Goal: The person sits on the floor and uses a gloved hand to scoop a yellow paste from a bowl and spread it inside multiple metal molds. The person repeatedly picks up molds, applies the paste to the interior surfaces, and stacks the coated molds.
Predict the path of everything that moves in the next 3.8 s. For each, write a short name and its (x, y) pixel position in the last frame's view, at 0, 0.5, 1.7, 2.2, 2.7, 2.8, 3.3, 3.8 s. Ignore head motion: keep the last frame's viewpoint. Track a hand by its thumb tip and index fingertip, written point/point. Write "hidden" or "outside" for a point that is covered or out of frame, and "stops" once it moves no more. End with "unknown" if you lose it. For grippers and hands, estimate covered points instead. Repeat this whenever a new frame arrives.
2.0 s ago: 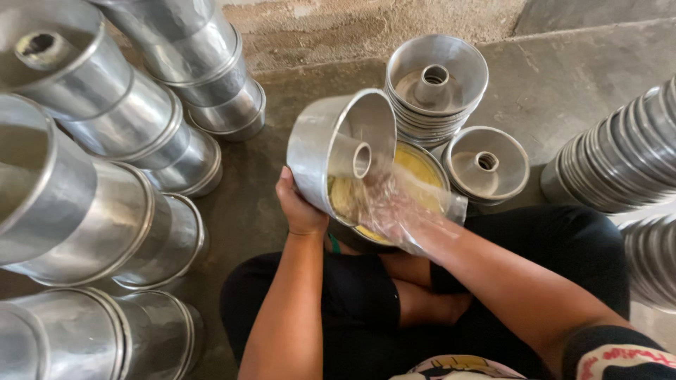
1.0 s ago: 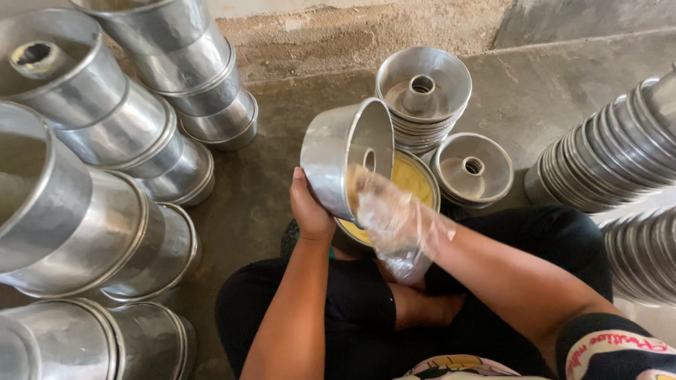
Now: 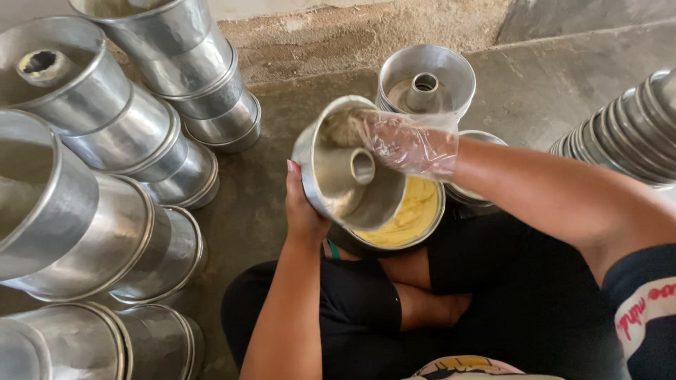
metal tube cake mold: (349, 164) (338, 164) (350, 166) (338, 159) (358, 187) (346, 179) (319, 154) (339, 165)
paste-soaked yellowish wiping pad: (343, 129) (338, 203) hidden (311, 184) (349, 144) (350, 135) (329, 171) (349, 203)
left hand: (290, 169)/(319, 155) (276, 176)/(303, 156) (321, 181)/(331, 168) (272, 172)/(307, 151) (294, 161)/(331, 157) (284, 164)/(316, 155) (277, 179)/(297, 169) (285, 169)/(311, 161)
right hand: (359, 144)/(349, 145) (356, 213)/(346, 213) (346, 147)/(338, 146) (343, 197)/(334, 198) (357, 142)/(349, 144) (372, 141)/(362, 142) (339, 213)/(331, 211) (366, 215)/(359, 216)

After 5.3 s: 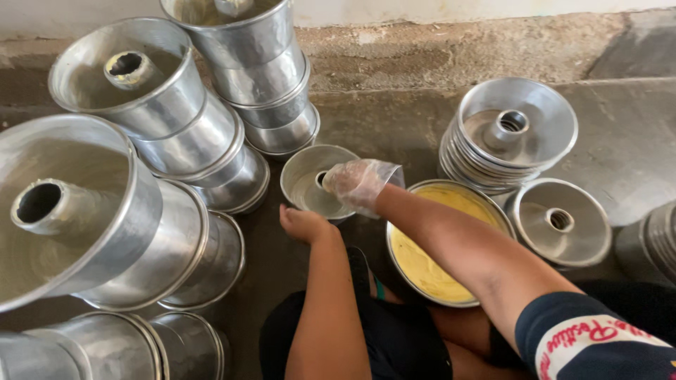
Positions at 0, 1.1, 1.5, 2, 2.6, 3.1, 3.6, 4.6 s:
metal tube cake mold: (320, 183) (305, 186) stops
metal tube cake mold: (515, 123) (515, 123) (519, 116) (404, 167) (390, 174) (413, 192) (417, 196) (410, 192)
paste-soaked yellowish wiping pad: (335, 179) (470, 130) (524, 123) (482, 169) (474, 218) (416, 235) (441, 199) (409, 212)
left hand: (287, 213)/(282, 203) (408, 192)/(406, 171) (429, 200)/(436, 187) (360, 182)/(361, 165) (319, 181)/(346, 162) (370, 193)/(379, 181) (384, 205)/(386, 188) (350, 195)/(377, 182)
right hand: (341, 188)/(340, 188) (471, 143)/(467, 134) (518, 123)/(516, 116) (471, 180)/(463, 174) (473, 225)/(464, 224) (414, 247)/(409, 241) (416, 234)/(410, 229) (413, 235)/(405, 228)

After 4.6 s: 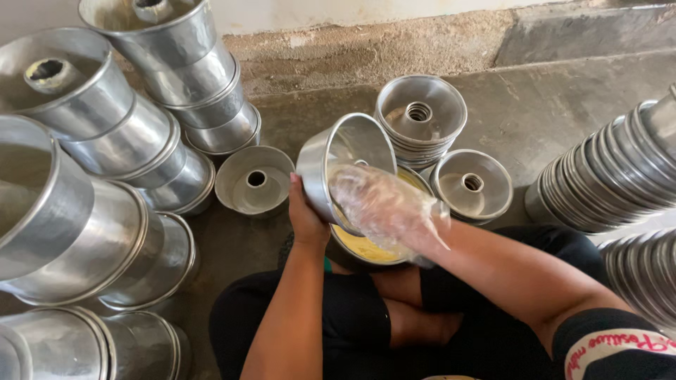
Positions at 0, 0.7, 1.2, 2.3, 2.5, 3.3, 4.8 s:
metal tube cake mold: (344, 169) (344, 177) (370, 167) (351, 170) (370, 183) (349, 175) (346, 178)
paste-soaked yellowish wiping pad: (343, 185) hidden hidden (349, 208) (350, 208) (355, 207) hidden
left hand: (293, 178)/(316, 164) (298, 173)/(331, 169) (347, 193)/(358, 175) (292, 177)/(324, 160) (308, 172)/(339, 161) (294, 176)/(317, 163) (313, 170)/(336, 172)
right hand: (349, 205)/(343, 200) (341, 202)/(335, 199) (363, 158)/(357, 154) (362, 223)/(353, 219) (381, 180)/(374, 177) (355, 224)/(345, 216) (336, 191)/(326, 186)

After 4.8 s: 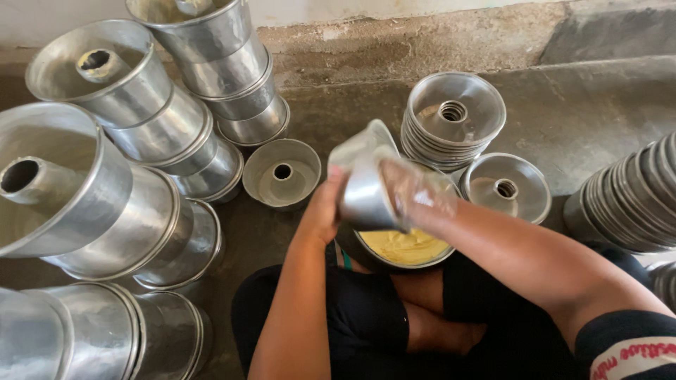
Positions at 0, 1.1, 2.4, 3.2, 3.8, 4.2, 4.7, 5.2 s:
metal tube cake mold: (369, 177) (277, 149) (281, 154) stops
metal tube cake mold: hidden hidden hidden (450, 113) (338, 154) (341, 150) (335, 145) (339, 150)
metal tube cake mold: (455, 111) (455, 111) (451, 99) (464, 85) (403, 152) (475, 83) (452, 106) (452, 106)
paste-soaked yellowish wiping pad: hidden (332, 174) (431, 113) (458, 109) (418, 172) (458, 104) (417, 155) (410, 190)
left hand: (336, 168)/(359, 170) (270, 146)/(275, 145) (369, 157)/(357, 140) (381, 165)/(382, 160) (318, 154)/(326, 157) (294, 155)/(310, 148) (286, 154)/(304, 144) (309, 152)/(317, 147)
right hand: (357, 190)/(348, 184) (323, 177)/(314, 175) (441, 113)/(433, 109) (458, 108)/(455, 100) (418, 179)/(409, 167) (459, 101)/(461, 90) (433, 146)/(417, 152) (407, 193)/(398, 191)

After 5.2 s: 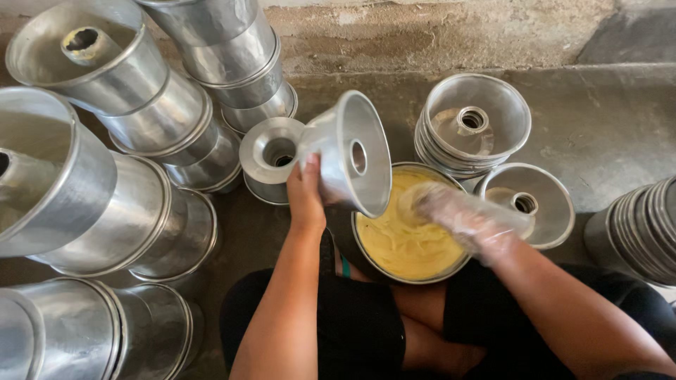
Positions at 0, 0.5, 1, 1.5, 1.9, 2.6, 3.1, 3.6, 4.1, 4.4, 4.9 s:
metal tube cake mold: (344, 154) (380, 184) (369, 182) (371, 184) (372, 183) (406, 184) (435, 199) (419, 204) (422, 209) (451, 209) (451, 208)
paste-soaked yellowish wiping pad: (418, 203) (399, 220) (397, 203) (391, 211) (390, 190) hidden hidden hidden hidden hidden hidden
left hand: (310, 156)/(321, 149) (359, 177)/(361, 173) (349, 183)/(350, 178) (340, 182)/(350, 178) (339, 176)/(353, 177) (356, 180)/(385, 176) (414, 239)/(406, 200) (411, 219)/(407, 195) (407, 201)/(406, 190) (420, 229)/(417, 202) (426, 264)/(420, 214)
right hand: (415, 206)/(405, 203) (370, 229)/(355, 203) (372, 225)/(355, 198) (370, 221)/(353, 195) (389, 209)/(375, 180) (413, 161)/(391, 150) (429, 147)/(405, 139) (424, 180)/(401, 175) (424, 183)/(399, 180) (459, 160)/(428, 158) (467, 146)/(430, 146)

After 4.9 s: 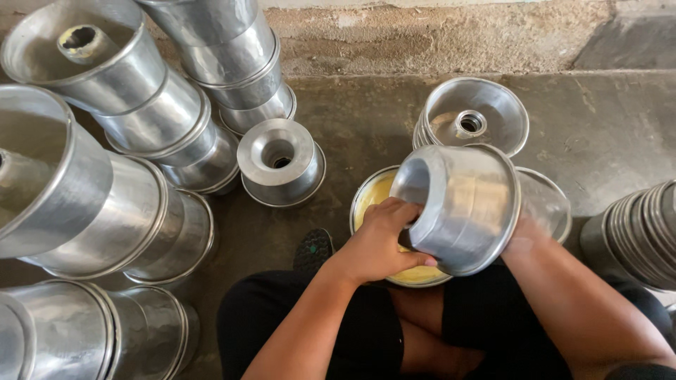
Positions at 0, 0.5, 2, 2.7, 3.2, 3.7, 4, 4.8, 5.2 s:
metal tube cake mold: (456, 209) (450, 210) (390, 193) (370, 183) (403, 160) (328, 124) (298, 122) (263, 127) (267, 125)
paste-soaked yellowish wiping pad: hidden hidden (425, 194) (403, 229) (461, 136) (409, 114) (330, 130) (268, 126) (293, 105)
left hand: (431, 264)/(425, 214) (425, 247)/(420, 212) (342, 177)/(368, 171) (348, 183)/(359, 171) (404, 226)/(385, 181) (336, 187)/(317, 142) (272, 168)/(267, 137) (256, 166)/(233, 156) (260, 178)/(235, 167)
right hand: (474, 147)/(437, 147) (469, 145)/(429, 149) (439, 175)/(410, 170) (396, 216)/(376, 209) (470, 134)/(420, 134) (422, 120)/(411, 110) (328, 140)/(322, 130) (270, 136)/(269, 133) (307, 89)/(292, 101)

